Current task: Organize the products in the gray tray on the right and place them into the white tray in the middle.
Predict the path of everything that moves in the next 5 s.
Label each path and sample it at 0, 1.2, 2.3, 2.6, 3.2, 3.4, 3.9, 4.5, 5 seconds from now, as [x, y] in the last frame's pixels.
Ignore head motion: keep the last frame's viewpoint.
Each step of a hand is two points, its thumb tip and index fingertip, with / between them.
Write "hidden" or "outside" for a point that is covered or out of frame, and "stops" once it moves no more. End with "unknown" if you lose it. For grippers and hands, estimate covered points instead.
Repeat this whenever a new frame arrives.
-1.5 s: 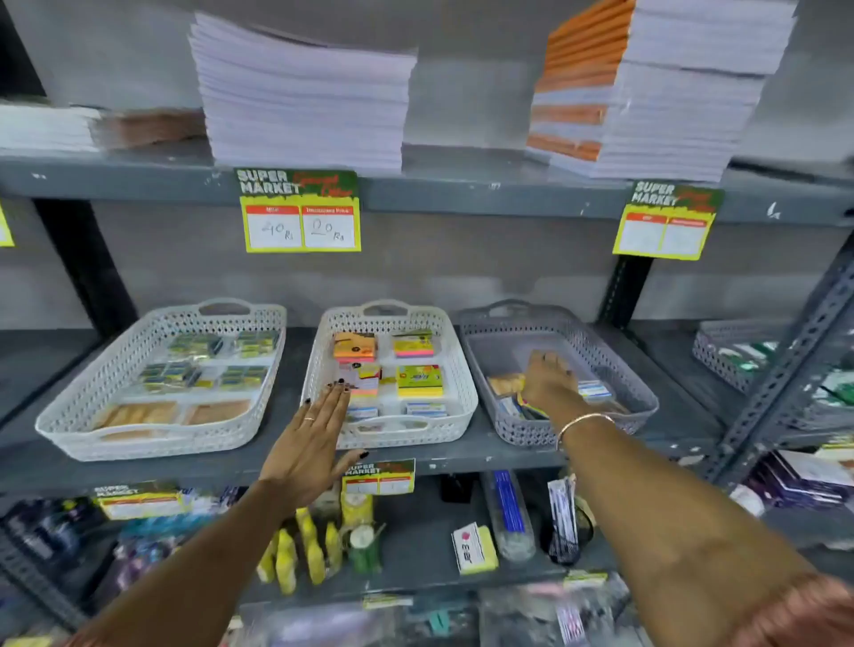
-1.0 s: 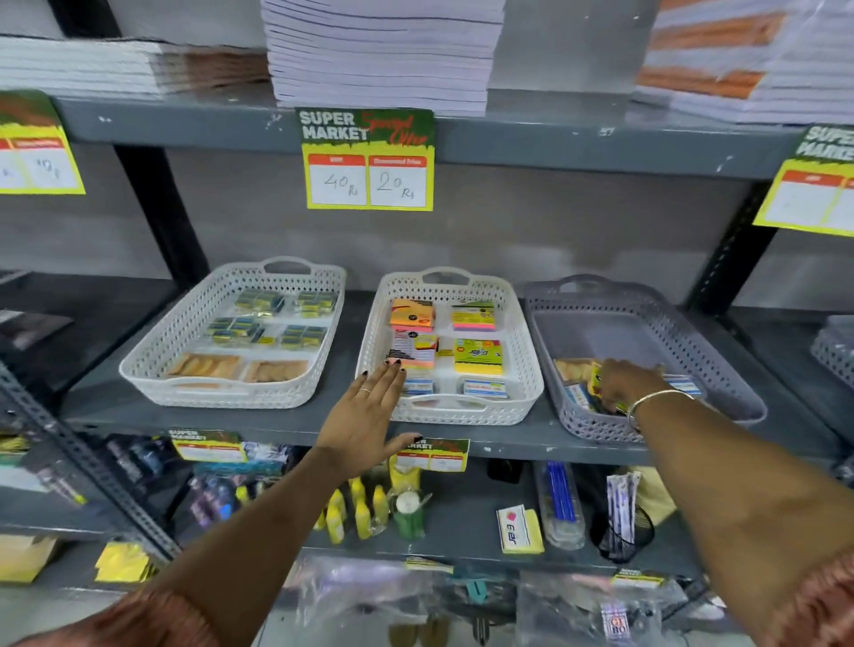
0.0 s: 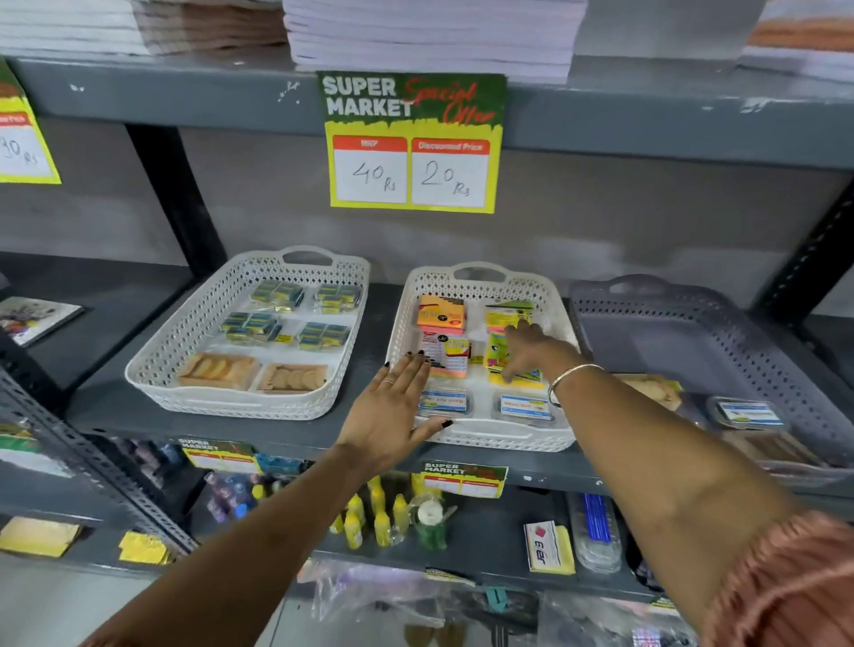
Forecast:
clear clip box with blue-white label: hidden hidden [429, 379] [451, 388] stops
pack of small green boxes: [680, 439] [680, 439] [680, 439] [680, 439] [680, 439] [674, 437] [659, 433] [644, 429] [637, 420]
left hand: [447, 415]/[426, 351] [446, 417]/[428, 359] [438, 416]/[406, 350] [437, 419]/[405, 351] [487, 432]/[455, 354] stops
right hand: [507, 382]/[511, 335] [636, 415]/[641, 407] [425, 403]/[423, 365] [445, 381]/[456, 340] [639, 423]/[671, 403] [638, 431]/[679, 410] [638, 434]/[672, 421] [647, 428]/[661, 418] [644, 419]/[620, 399]

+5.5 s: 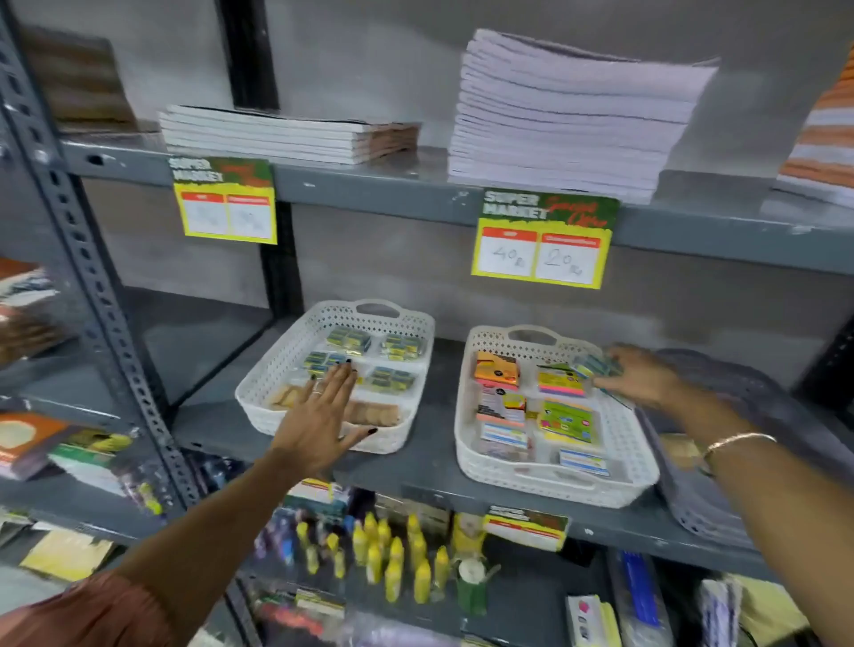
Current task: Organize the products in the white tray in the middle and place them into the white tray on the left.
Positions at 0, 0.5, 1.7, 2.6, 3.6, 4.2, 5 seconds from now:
pack of small green boxes: [596, 365] [364, 372] [388, 379] stops
clear box of light tan pieces: hidden hidden hidden [676, 447] [327, 364] [288, 391] [302, 393]
left hand: [380, 418]/[350, 375] [306, 415]/[293, 382] [481, 434]/[456, 382] [546, 473]/[508, 423] [285, 408]/[262, 362] [287, 408]/[270, 363] [521, 446]/[489, 397]
right hand: [587, 384]/[601, 374] [370, 385]/[387, 371] [566, 361]/[571, 347] [683, 457]/[675, 434] [323, 381]/[340, 366] [289, 407]/[303, 386] [596, 394]/[605, 378]

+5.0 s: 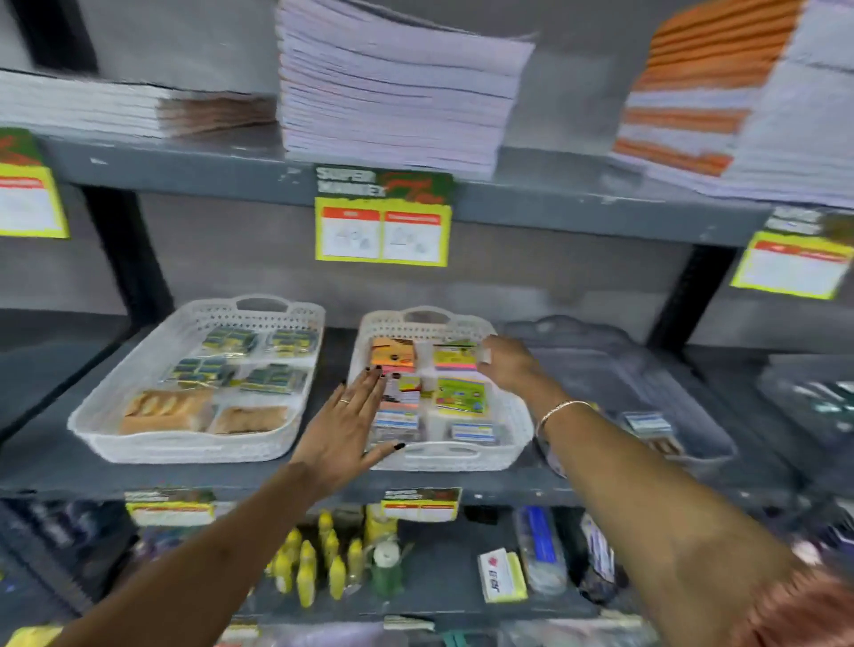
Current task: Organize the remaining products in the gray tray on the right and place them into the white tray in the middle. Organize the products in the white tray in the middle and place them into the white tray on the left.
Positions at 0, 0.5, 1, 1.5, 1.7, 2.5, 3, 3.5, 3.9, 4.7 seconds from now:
clear box of brown pieces: [664, 446] [630, 442] [596, 438] [433, 334] [263, 345] [228, 410] [246, 411] stops
clear clip box with blue-white label: [647, 423] [647, 423] [647, 423] [647, 423] [647, 423] [647, 423] [647, 423] [647, 423] [591, 422] [457, 418]
left hand: [402, 429]/[373, 383] [425, 450]/[393, 399] [424, 452]/[394, 391] [226, 421]/[191, 374] [139, 442]/[116, 389] [144, 448]/[126, 393] [272, 405]/[249, 355] [430, 442]/[395, 398] [430, 440]/[396, 396] [422, 444]/[400, 389]
right hand: [478, 366]/[487, 350] [610, 444]/[621, 423] [596, 450]/[600, 439] [411, 344]/[422, 342] [264, 365]/[273, 360] [223, 425]/[237, 395] [347, 360]/[361, 322] [611, 406]/[604, 384] [632, 416]/[627, 399] [460, 436]/[454, 405]

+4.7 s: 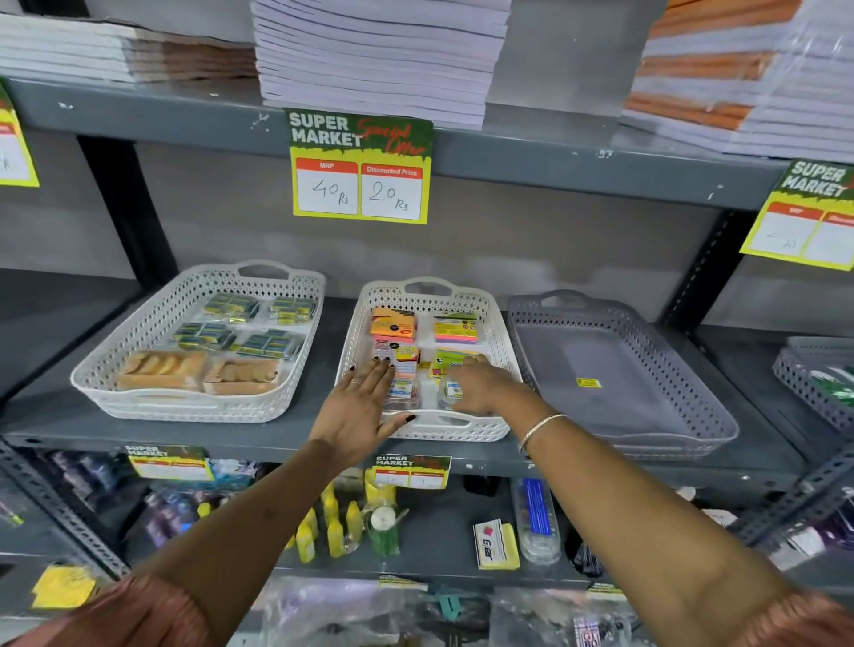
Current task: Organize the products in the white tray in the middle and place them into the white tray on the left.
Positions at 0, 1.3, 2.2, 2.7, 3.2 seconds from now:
clear clip box with blue-white label: [452, 390] [471, 395] stops
left hand: [409, 410]/[393, 358] [404, 404]/[406, 362] [391, 362]/[398, 305] unknown
right hand: [453, 407]/[450, 376] [460, 383]/[450, 346] [444, 370]/[435, 326] [234, 385]/[230, 342] [240, 391]/[231, 350]

